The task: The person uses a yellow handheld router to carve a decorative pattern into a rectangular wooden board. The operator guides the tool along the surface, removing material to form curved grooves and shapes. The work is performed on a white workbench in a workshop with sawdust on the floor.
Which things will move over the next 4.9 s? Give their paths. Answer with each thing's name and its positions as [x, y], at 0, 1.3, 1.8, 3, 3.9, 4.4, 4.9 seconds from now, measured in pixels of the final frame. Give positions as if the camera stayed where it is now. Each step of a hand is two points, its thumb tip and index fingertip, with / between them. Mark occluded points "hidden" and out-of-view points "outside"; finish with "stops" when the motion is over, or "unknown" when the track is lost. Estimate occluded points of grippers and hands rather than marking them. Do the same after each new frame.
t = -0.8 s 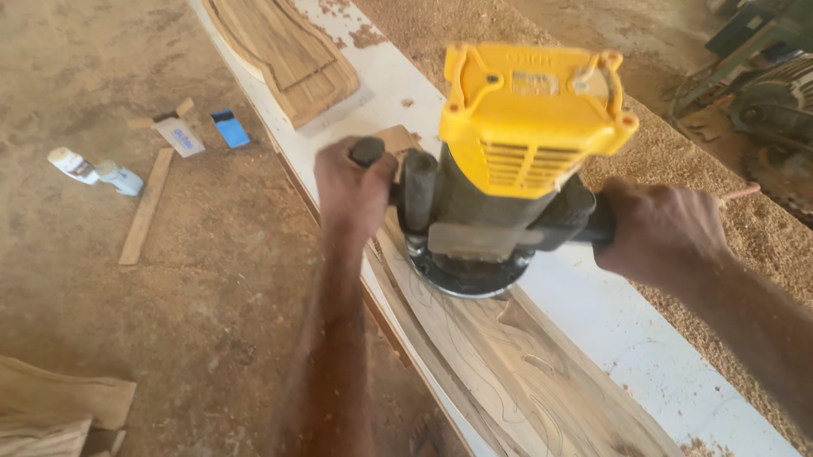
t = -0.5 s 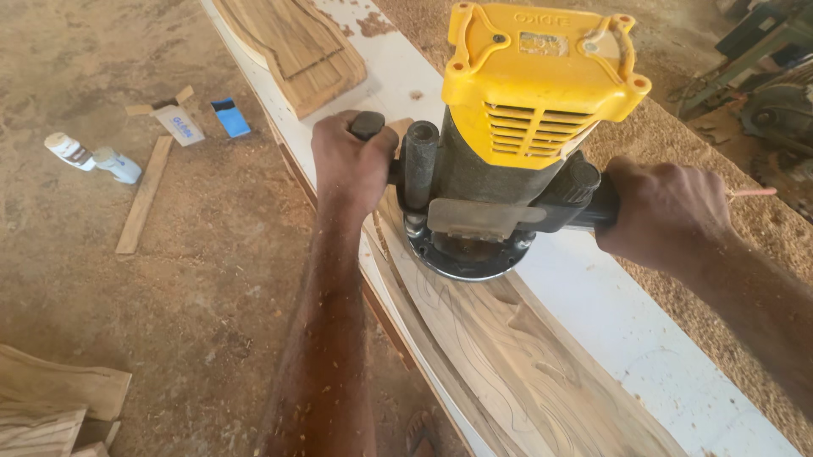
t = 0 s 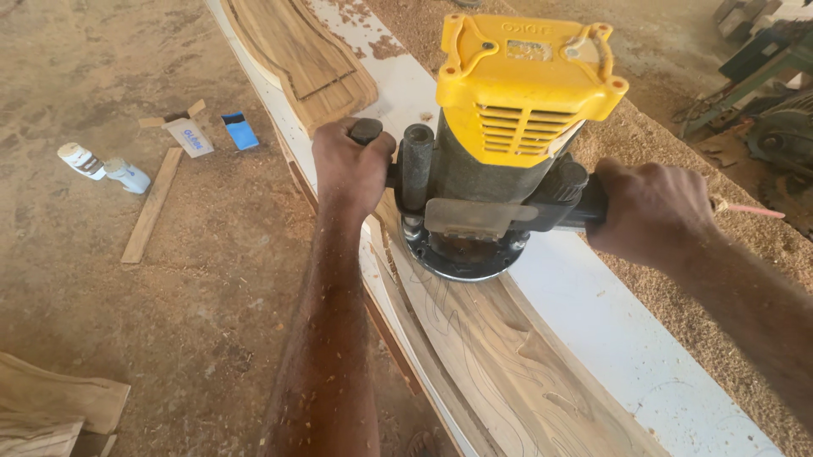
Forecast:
yellow and black handheld router: [500, 150] [500, 139] [490, 151] [520, 131] [514, 125] [512, 129] [510, 131]
left hand: [385, 141]/[385, 146] [381, 126]/[377, 132] [381, 127]/[378, 135] [380, 126]/[375, 134] [377, 124]/[375, 129] [377, 120]/[375, 132] [378, 117]/[372, 130]
right hand: [596, 208]/[608, 203] [600, 194]/[612, 193] [596, 212]/[606, 212] [611, 197]/[619, 176] [605, 192]/[614, 167] [601, 198]/[610, 173] [608, 211]/[610, 180]

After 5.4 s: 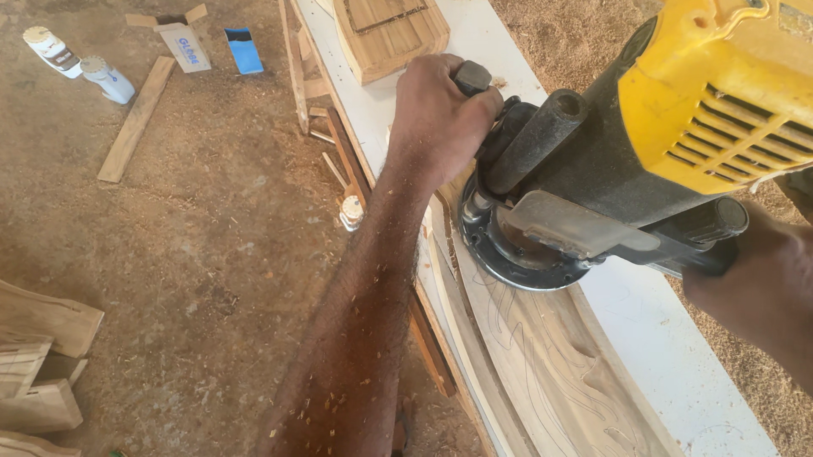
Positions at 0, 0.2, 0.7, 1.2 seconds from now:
yellow and black handheld router: [631, 146] [628, 147] [615, 163] [637, 166]
left hand: [490, 101]/[479, 112] [489, 101]/[481, 112] [477, 111]/[467, 127] [500, 123]/[485, 120]
right hand: [691, 265]/[704, 224] [689, 267]/[704, 230] [681, 256]/[702, 245] [695, 250]/[715, 242]

